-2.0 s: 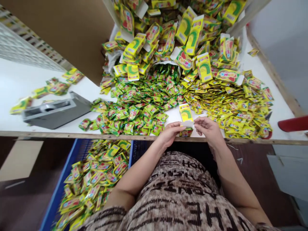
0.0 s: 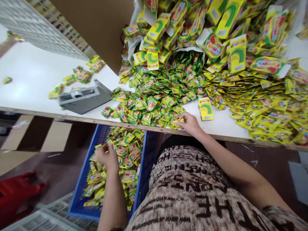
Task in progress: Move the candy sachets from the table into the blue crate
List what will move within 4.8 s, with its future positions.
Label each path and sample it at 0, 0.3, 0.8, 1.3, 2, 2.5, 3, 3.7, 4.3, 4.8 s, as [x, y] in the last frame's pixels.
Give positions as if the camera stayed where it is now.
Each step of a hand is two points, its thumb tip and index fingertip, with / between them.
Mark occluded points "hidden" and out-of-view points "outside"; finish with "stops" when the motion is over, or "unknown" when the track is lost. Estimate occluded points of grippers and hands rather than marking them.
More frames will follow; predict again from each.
yellow candy box: [206, 109] [206, 109] [206, 109] [208, 109] [207, 115] [219, 125] [210, 121] [207, 121] [205, 123] [204, 124]
bunch of candy sachets: [179, 121] [188, 123] [196, 122] [228, 117] [241, 109] [238, 114] [229, 114] [214, 115] hidden hidden
left hand: [116, 138]/[115, 138] [175, 122]/[177, 119] [195, 127]/[195, 120] [205, 108]/[200, 104] [211, 120]/[205, 98] [222, 139]/[228, 129] [213, 124]/[210, 115] [214, 122]/[209, 118] [205, 118]/[207, 118] [204, 117]/[204, 112]
right hand: [175, 123]/[179, 120] [184, 124]/[188, 121] [193, 122]/[197, 118] [222, 115]/[225, 121] [237, 108]/[236, 112] [237, 115]/[234, 114] [230, 113]/[229, 114] [215, 118]/[214, 119] [216, 117]/[212, 115] [210, 118]/[207, 114]

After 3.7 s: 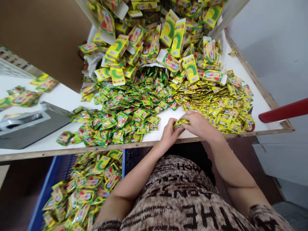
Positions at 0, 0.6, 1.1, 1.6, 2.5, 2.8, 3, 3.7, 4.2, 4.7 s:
yellow candy box: [178, 127] [175, 130] [175, 131] [174, 133] hidden hidden hidden hidden hidden hidden
bunch of candy sachets: hidden hidden hidden hidden hidden [196, 112] [202, 117] [190, 125] [197, 123] [195, 125]
left hand: [183, 127]/[179, 124] [174, 125]/[177, 124] [173, 124]/[173, 120] [176, 131]/[177, 127] unknown
right hand: [183, 124]/[183, 125] [182, 123]/[180, 121] [178, 125]/[176, 121] [179, 130]/[176, 126] [186, 112]/[186, 104] [193, 115]/[195, 111] [201, 116]/[205, 117] [190, 126]/[193, 129] [194, 124]/[195, 127] [194, 127]/[193, 125]

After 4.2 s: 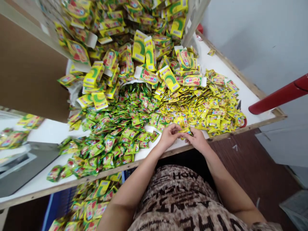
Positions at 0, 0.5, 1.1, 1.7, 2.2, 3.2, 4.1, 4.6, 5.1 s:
yellow candy box: [169, 79] [167, 79] [171, 132] [165, 141] [163, 143] [162, 146] [162, 146] [162, 148] [162, 145]
bunch of candy sachets: [184, 131] [184, 133] [179, 126] [168, 129] [165, 131] [162, 136] hidden hidden hidden
left hand: [184, 134]/[180, 131] [170, 85]/[167, 84] [172, 132]/[168, 128] [170, 141]/[167, 135] [168, 140]/[168, 131] [168, 141]/[168, 139] [161, 140]/[160, 136] [164, 144]/[163, 139] [162, 140]/[163, 136]
right hand: [182, 133]/[184, 135] [183, 135]/[183, 132] [175, 127]/[184, 131] [168, 133]/[166, 129] [169, 129]/[170, 130] [167, 136]/[165, 136] [165, 136]/[164, 136] [166, 141]/[165, 139] [165, 138]/[166, 137]

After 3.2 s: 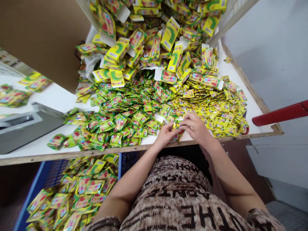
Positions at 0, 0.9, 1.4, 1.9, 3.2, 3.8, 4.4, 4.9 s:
yellow candy box: [176, 133] [176, 133] [176, 135] [176, 133] [155, 144] hidden hidden hidden
bunch of candy sachets: hidden hidden hidden hidden [187, 119] [161, 125] [168, 126] [174, 130]
left hand: [183, 130]/[180, 129] [175, 128]/[174, 125] [177, 132]/[178, 128] [176, 128]/[177, 125] [154, 138]/[155, 133] [132, 151]/[133, 150] [170, 130]/[165, 123] [174, 130]/[172, 126]
right hand: [182, 125]/[180, 125] [180, 125]/[178, 125] [180, 130]/[179, 128] [180, 127]/[180, 127] [187, 122]/[187, 116] [160, 126]/[163, 123] [170, 128]/[173, 130] [175, 128]/[177, 132]

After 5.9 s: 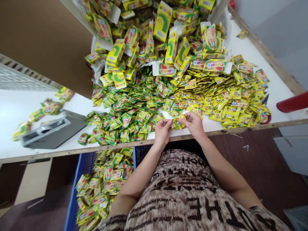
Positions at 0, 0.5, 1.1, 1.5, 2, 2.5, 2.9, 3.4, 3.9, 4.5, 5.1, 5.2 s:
yellow candy box with watermelon print: [166, 70] [166, 70] [166, 70] [174, 102] [180, 126] [181, 124] [181, 127] stops
bunch of candy sachets: [179, 121] [176, 124] [190, 120] [203, 113] [183, 117] [185, 120] [180, 123] [176, 123] [179, 123] stops
left hand: [173, 121]/[170, 122] [175, 126]/[170, 122] [170, 75]/[165, 81] [177, 99]/[172, 95] [185, 127]/[182, 122] [183, 123]/[183, 121] [185, 129]/[184, 124] [184, 126]/[183, 122] [187, 128]/[184, 123] [189, 128]/[184, 122] [188, 128]/[187, 123] [188, 129]/[187, 124]
right hand: [179, 119]/[183, 119] [176, 123]/[179, 120] [190, 121]/[189, 119] [199, 114]/[199, 111] [183, 121]/[179, 118] [185, 123]/[181, 121] [183, 127]/[176, 124] [184, 124]/[180, 125] [183, 123]/[182, 123] [184, 127]/[177, 121] [183, 126]/[180, 125] [182, 130]/[180, 126]

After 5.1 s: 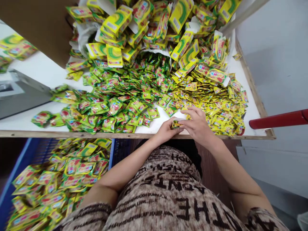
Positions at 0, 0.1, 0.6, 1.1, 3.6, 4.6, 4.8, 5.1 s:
bunch of candy sachets: hidden hidden hidden hidden [152, 112] [177, 110] [172, 113] [173, 117]
left hand: [184, 129]/[183, 124] [184, 130]/[183, 125] [182, 132]/[182, 124] [178, 124]/[178, 119] [59, 109]/[36, 93] [169, 122]/[167, 115] [170, 123]/[167, 113] [175, 126]/[173, 115]
right hand: [180, 125]/[178, 125] [178, 129]/[177, 125] [187, 124]/[185, 124] [183, 129]/[181, 122] [154, 118]/[153, 110] [176, 114]/[178, 110] [173, 117]/[171, 114] [179, 122]/[175, 121]

